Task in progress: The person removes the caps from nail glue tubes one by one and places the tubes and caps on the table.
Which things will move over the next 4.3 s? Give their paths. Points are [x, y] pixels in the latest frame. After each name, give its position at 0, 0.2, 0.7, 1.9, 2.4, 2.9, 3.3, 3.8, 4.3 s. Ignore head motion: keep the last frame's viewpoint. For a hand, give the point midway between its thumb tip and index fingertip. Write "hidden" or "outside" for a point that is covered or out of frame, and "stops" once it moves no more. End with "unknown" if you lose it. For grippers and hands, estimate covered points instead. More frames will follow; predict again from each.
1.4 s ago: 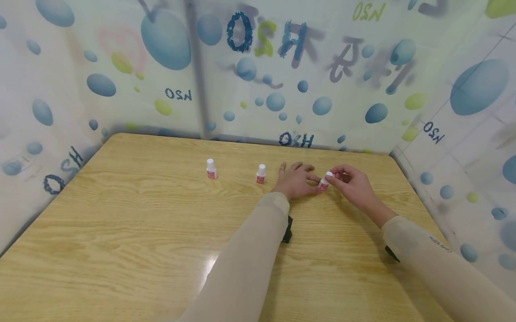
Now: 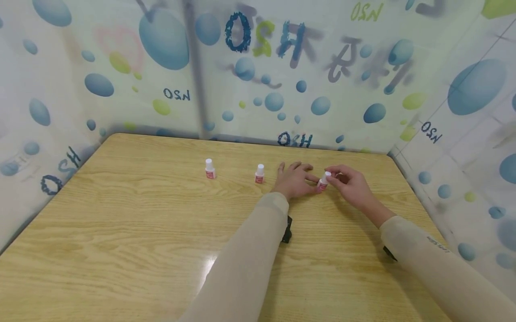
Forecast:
white glue cap with brush: [327, 175] [327, 175] [327, 175] [327, 176] [328, 175] [328, 175] [327, 175] [328, 174] [336, 168]
right hand: [322, 173] [322, 174] [323, 174] [323, 173] [323, 175] [323, 174] [323, 173] [324, 173] [333, 166]

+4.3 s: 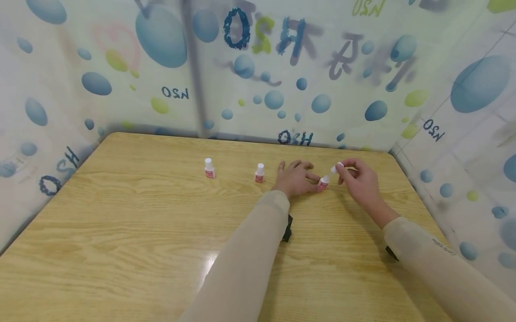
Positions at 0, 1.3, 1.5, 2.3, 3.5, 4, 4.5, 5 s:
white glue cap with brush: [337, 167] [345, 169] [341, 176] [331, 183] stops
left hand: [317, 184] [318, 184] [317, 183] [318, 184] [317, 184] [317, 184] [319, 177] [301, 157]
right hand: [334, 165] [339, 167] [334, 175] [326, 186] [327, 186] [333, 180] [330, 147] [303, 143]

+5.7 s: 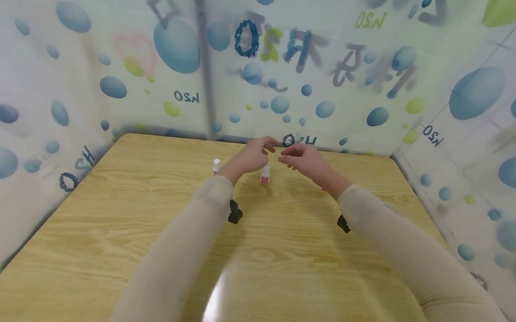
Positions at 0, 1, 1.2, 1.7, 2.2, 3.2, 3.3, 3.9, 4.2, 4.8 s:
left hand: [267, 151] [262, 179] [265, 180] stops
right hand: [277, 157] [262, 169] [264, 169] [266, 167] stops

